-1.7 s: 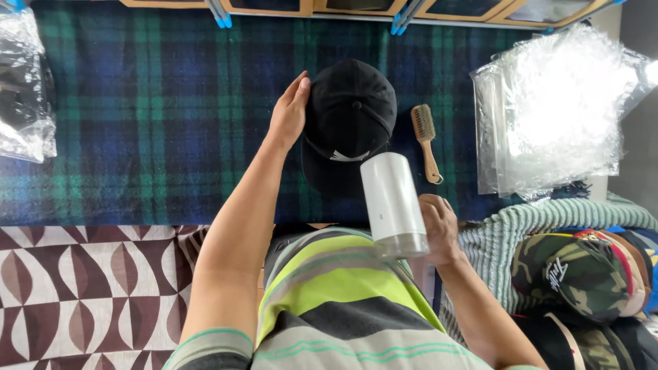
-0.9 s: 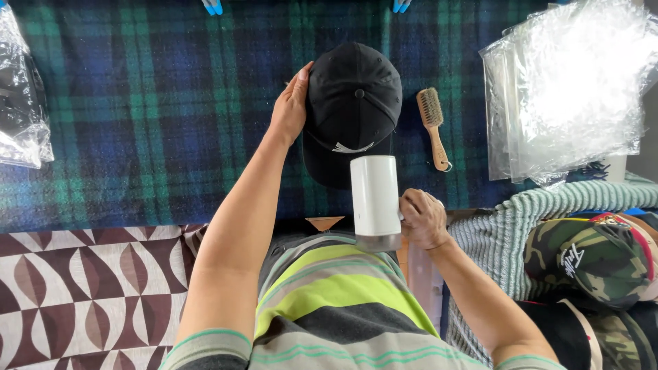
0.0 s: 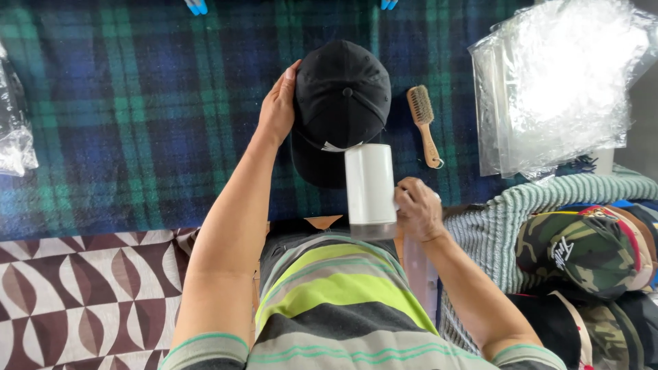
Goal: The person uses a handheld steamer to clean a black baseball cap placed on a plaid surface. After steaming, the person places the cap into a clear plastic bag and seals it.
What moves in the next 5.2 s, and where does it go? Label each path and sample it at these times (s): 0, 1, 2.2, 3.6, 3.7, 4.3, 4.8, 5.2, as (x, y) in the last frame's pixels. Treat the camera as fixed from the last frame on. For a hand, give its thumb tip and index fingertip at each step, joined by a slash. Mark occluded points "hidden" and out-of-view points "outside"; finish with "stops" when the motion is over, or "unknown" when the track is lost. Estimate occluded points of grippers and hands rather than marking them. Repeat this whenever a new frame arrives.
white handheld steamer: (370, 191) (402, 116) (307, 75) (360, 29) (362, 35) (260, 106) (255, 53) (238, 151)
left hand: (290, 69)/(301, 63) (300, 161)/(301, 158) (334, 125)/(318, 96) (339, 64)/(320, 45) (339, 65)/(320, 48) (266, 131)/(249, 118) (246, 77)/(240, 89) (248, 170)/(240, 172)
right hand: (403, 201)/(401, 196) (395, 142)/(417, 125) (341, 157)/(348, 134) (342, 110)/(393, 77) (341, 111)/(393, 77) (359, 80)/(383, 54) (354, 55)/(354, 42) (373, 43)/(362, 45)

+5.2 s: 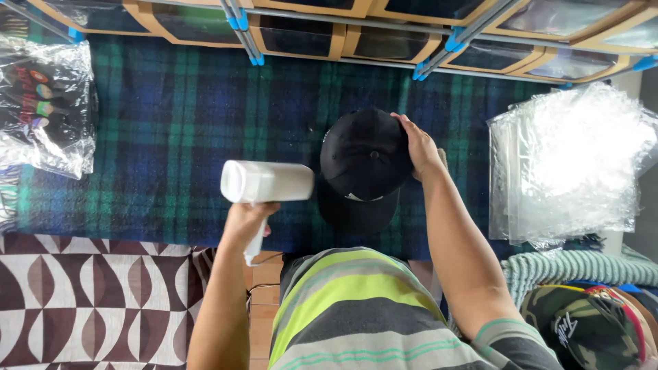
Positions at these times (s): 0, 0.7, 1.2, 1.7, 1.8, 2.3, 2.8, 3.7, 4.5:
white handheld steamer: (265, 183) (234, 154) stops
black baseball cap: (364, 168) (364, 168) (371, 165) (379, 97) (378, 89) (376, 93) stops
left hand: (275, 205)/(267, 206) (250, 181)/(226, 171) (338, 156)/(320, 145) (347, 90)/(325, 86) (347, 83)/(325, 81) (330, 115)/(327, 105) (332, 114)/(330, 103) (403, 169)/(405, 162) (600, 169)/(577, 141)
right hand: (402, 116)/(392, 114) (414, 158)/(405, 156) (404, 159)/(402, 157) (408, 86)/(409, 91) (408, 80)/(406, 84) (417, 114)/(410, 107) (404, 117)/(410, 106) (542, 195)/(537, 193) (600, 190)/(603, 191)

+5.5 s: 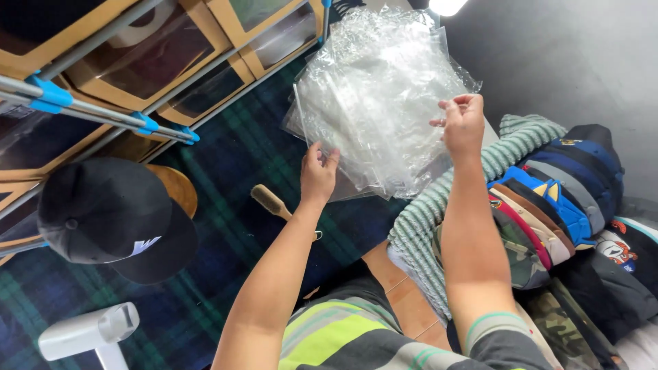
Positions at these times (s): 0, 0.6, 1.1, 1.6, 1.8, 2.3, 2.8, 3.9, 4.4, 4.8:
black baseball cap: (115, 219) (115, 219) (115, 219) (115, 219) (115, 219) (115, 219) (115, 219) (115, 219) (115, 219) (137, 194)
clear plastic bag: (382, 123) (397, 114) (514, 81) (323, 179) (228, 268) (182, 342) (177, 328) (147, 331) outside outside
left hand: (338, 151)/(319, 144) (412, 161)/(384, 130) (378, 159)/(367, 128) (230, 235)/(246, 199) (187, 286)/(194, 279) (128, 356)/(139, 353) (125, 348)/(133, 344) (106, 340)/(65, 355) (142, 317)/(116, 313) (139, 238)/(135, 231)
right hand: (449, 102)/(454, 100) (432, 112)/(439, 102) (555, 108)/(570, 98) (262, 254)/(251, 237) (220, 324)/(209, 303) (285, 243)/(297, 224) (292, 236)/(297, 218) (273, 233)/(270, 223) (183, 210)/(183, 190) (191, 184)/(189, 171)

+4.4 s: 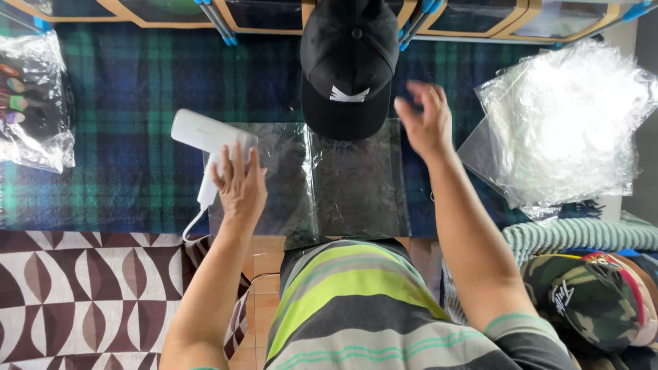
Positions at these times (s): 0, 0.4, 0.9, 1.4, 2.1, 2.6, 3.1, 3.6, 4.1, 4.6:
black baseball cap: (349, 67) (351, 63) (351, 65) (352, 160) (351, 194) (348, 194) (344, 191) (380, 187) (453, 157) (493, 173)
clear plastic bag: (308, 180) (308, 180) (308, 180) (308, 180) (308, 180) (308, 180) (308, 180) (324, 175) (361, 151) (363, 153)
left hand: (267, 166)/(252, 147) (306, 100)/(300, 92) (312, 104)/(311, 96) (307, 163)/(303, 118) (309, 160)/(313, 158) (313, 161)/(315, 159) (310, 154)/(316, 153) (316, 162)/(316, 155) (383, 173)/(392, 168) (400, 167)/(403, 169)
right hand: (399, 103)/(408, 87) (389, 88)/(390, 76) (393, 82)/(396, 74) (389, 172)/(395, 160) (402, 177)/(389, 172) (398, 159)/(378, 162) (364, 168)/(362, 161) (399, 175)/(400, 167) (478, 170)/(486, 164) (511, 188)/(520, 185)

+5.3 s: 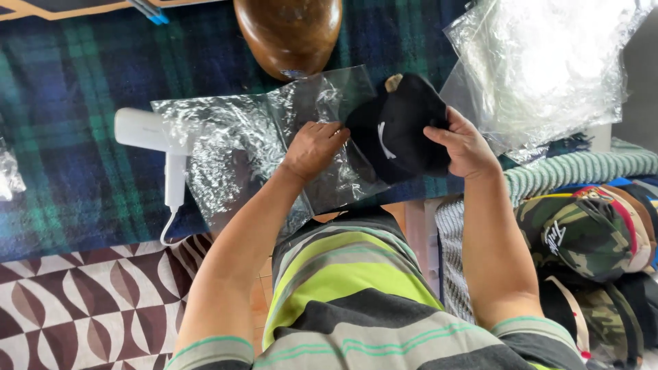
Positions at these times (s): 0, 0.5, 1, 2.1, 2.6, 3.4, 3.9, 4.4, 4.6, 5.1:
black baseball cap: (401, 129) (356, 155) (362, 152) (331, 158) (321, 144) (296, 149) (294, 149) (296, 154) stops
clear plastic bag: (276, 152) (274, 161) (284, 152) (279, 161) (304, 148) (321, 152) (329, 150) (330, 151) (330, 154) (326, 156)
left hand: (342, 132)/(347, 133) (348, 146)/(355, 147) (348, 164)/(355, 162) (381, 181)/(393, 180) (408, 199)/(418, 200) (245, 152)/(234, 143) (249, 180)/(250, 180) (239, 173)/(234, 169) (237, 173)/(237, 170) (245, 141)/(242, 133)
right hand: (424, 130)/(429, 123) (386, 165)/(385, 146) (380, 163)/(377, 152) (381, 177)/(376, 171) (347, 161)/(334, 157) (327, 156)/(320, 143) (324, 139)/(314, 120) (467, 131)/(434, 141) (430, 142)/(420, 140) (449, 147)/(450, 142)

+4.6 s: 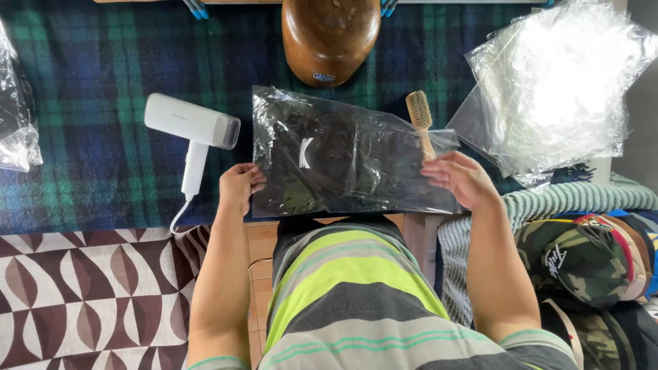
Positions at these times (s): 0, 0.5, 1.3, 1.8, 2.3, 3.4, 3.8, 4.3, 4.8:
black baseball cap: (317, 156) (317, 156) (329, 154) (329, 162) (325, 160) (312, 169) stops
clear plastic bag: (350, 159) (346, 161) (348, 154) (351, 158) (354, 156) (334, 163) stops
left hand: (256, 170)/(254, 167) (272, 138)/(269, 130) (325, 100)/(325, 96) (395, 105)/(393, 105) (406, 88)/(400, 85) (266, 106)/(264, 105) (265, 92)/(260, 88) (445, 100)/(447, 77) (447, 82)/(447, 82)
right hand: (446, 157)/(436, 155) (463, 164)/(464, 160) (437, 197)/(439, 192) (440, 195)/(445, 191) (446, 196)/(465, 194) (403, 92)/(391, 82) (427, 71)/(426, 54) (467, 185)/(461, 191) (452, 193)/(455, 198)

